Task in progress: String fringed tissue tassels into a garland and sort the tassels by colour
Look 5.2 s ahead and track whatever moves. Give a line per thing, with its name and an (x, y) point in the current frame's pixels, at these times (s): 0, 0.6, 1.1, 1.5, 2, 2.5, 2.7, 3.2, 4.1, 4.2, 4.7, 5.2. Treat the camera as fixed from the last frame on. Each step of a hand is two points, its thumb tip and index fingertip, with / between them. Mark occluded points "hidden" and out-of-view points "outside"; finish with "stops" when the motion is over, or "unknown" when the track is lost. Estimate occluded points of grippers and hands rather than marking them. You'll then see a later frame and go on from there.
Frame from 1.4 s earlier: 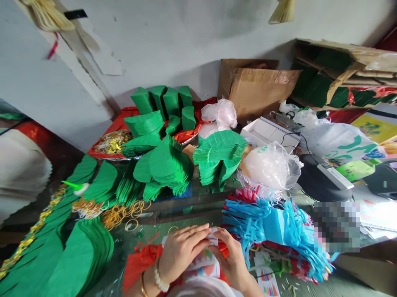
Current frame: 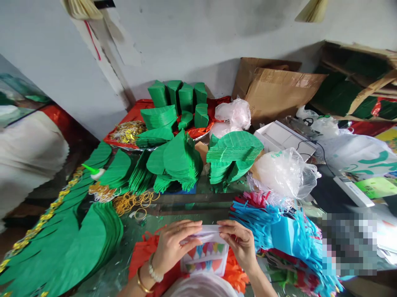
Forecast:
clear packet with printed garland label: (205, 252) (203, 250) (212, 239) (208, 231) (204, 221) (202, 213) stops
brown glossy backing sheet: (263, 157) (263, 157) (263, 157) (263, 157) (261, 154) (224, 193) (209, 225) (199, 275) hidden outside (246, 288) outside
left hand: (201, 239)/(204, 232) (200, 235)/(204, 225) (201, 229)/(207, 225) unknown
right hand: (220, 235)/(218, 234) (219, 230)/(216, 229) (232, 210)/(228, 207) (259, 167)/(259, 164) (258, 170)/(256, 173) (213, 240)/(209, 238) (233, 221)/(242, 208) (230, 238)/(234, 230) (235, 239)/(231, 243) (236, 239)/(233, 247) (249, 240)/(240, 238) (226, 234)/(220, 233)

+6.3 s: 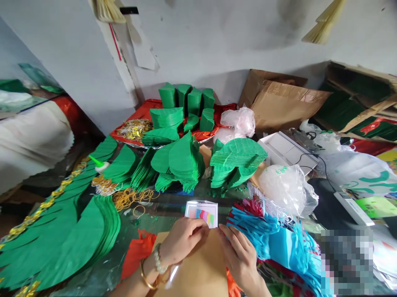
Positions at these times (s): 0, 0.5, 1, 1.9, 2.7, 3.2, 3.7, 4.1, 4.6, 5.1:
clear packet with printed garland label: (202, 215) (202, 215) (202, 215) (202, 215) (202, 215) (202, 215) (202, 215) (202, 215) (199, 231) (197, 244)
brown glossy backing sheet: (200, 266) (199, 267) (200, 265) (196, 251) (155, 259) (195, 258) (194, 263) (193, 256) (251, 212) (251, 209)
left hand: (205, 228)/(207, 239) (205, 231)/(207, 241) (205, 232)/(205, 243) (196, 238)/(202, 241) (195, 242)/(200, 238) (194, 231)/(198, 242) (196, 232)/(200, 240) (199, 223)/(197, 236) (202, 203)/(201, 196) (198, 220)/(201, 215)

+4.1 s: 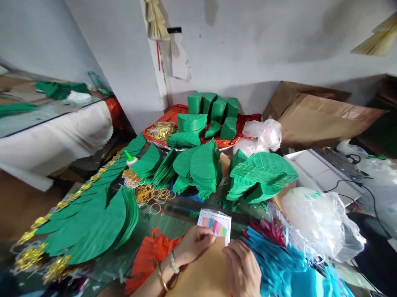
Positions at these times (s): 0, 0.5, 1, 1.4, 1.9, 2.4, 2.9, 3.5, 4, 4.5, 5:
clear packet with printed garland label: (215, 227) (211, 245) (211, 261) (208, 271) (209, 272) (206, 272) (207, 273) (207, 270) (205, 264) (241, 266) (305, 185)
brown glossy backing sheet: (205, 272) (272, 238) (273, 232) stops
orange tassel bundle: (155, 258) (155, 258) (155, 258) (155, 258) (155, 258) (155, 258) (155, 258) (155, 258) (155, 258) (155, 258) (191, 273)
left hand: (216, 237)/(212, 251) (219, 214)/(218, 206) (214, 233)/(217, 228) (210, 245)/(214, 243) (209, 241)/(214, 243) (209, 242)/(210, 243) (210, 241)/(209, 244) (210, 240)/(208, 240) (206, 232)/(208, 225) (228, 236)/(226, 223) (188, 265)/(195, 242)
right hand: (235, 254)/(228, 244) (295, 232)/(314, 223) (225, 234)/(224, 224) (225, 247)/(224, 235) (221, 252)/(223, 253) (219, 241)/(221, 238) (220, 243)/(221, 239) (225, 245)/(215, 235) (221, 293)/(223, 268) outside/(268, 290) (290, 252)/(296, 245)

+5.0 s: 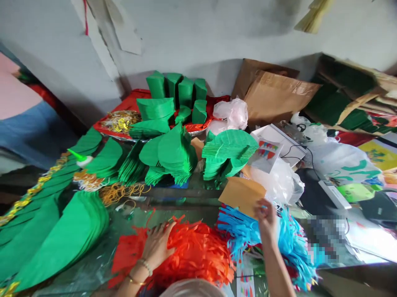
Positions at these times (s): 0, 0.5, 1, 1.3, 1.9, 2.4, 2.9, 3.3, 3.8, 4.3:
orange tassel bundle: (177, 252) (175, 260) (162, 217) (164, 216) (157, 209) stops
blue tassel bundle: (276, 231) (276, 231) (276, 231) (276, 231) (276, 231) (270, 228) (269, 224) (270, 221) (289, 245) (225, 236)
left hand: (171, 246)/(176, 225) (161, 252)/(165, 245) (156, 204)/(158, 193) (154, 219)/(159, 204) (202, 228)/(205, 222) (268, 244)/(275, 230) (260, 229)/(270, 225) (256, 228)/(264, 211) unknown
right hand: (253, 208)/(258, 202) (204, 256)/(203, 239) (185, 205)/(188, 197) (202, 215)/(208, 201) (263, 248)/(265, 238) (282, 248)/(277, 231) (285, 242)/(283, 225) (299, 241)/(292, 225) (329, 280)/(323, 257) (252, 257)/(243, 242)

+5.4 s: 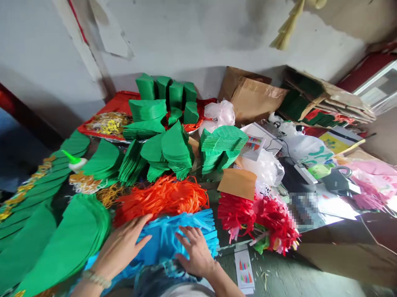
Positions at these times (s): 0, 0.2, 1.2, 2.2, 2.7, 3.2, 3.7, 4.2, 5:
brown glossy backing sheet: (238, 183) (238, 183) (301, 175) (289, 183) stops
red tassel bundle: (256, 217) (256, 217) (256, 214) (258, 220) (222, 193) (216, 188) (212, 191) (215, 189) (215, 188)
white plastic bag with green print: (265, 171) (265, 171) (265, 171) (265, 171) (265, 171) (265, 171) (266, 166) (270, 164) hidden
left hand: (146, 238)/(151, 219) (211, 214)/(213, 212) (255, 206)/(258, 196) unknown
right hand: (178, 254)/(177, 233) (244, 206)/(243, 205) (299, 190)/(303, 187) (271, 212)/(274, 211) (229, 180)/(230, 179) (241, 170)/(239, 164) (240, 174)/(240, 161) (246, 169)/(246, 159) unknown

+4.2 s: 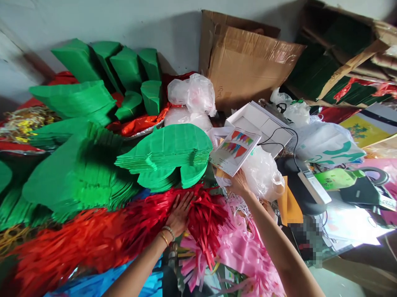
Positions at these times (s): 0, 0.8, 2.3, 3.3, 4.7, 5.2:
red tassel bundle: (177, 216) (176, 216) (195, 236) (179, 220) stops
pink tassel bundle: (239, 250) (239, 250) (239, 250) (271, 259) (281, 271) (184, 292)
left hand: (191, 215)/(199, 199) (187, 215)/(195, 198) (204, 243)/(211, 226) (257, 275)/(263, 257) unknown

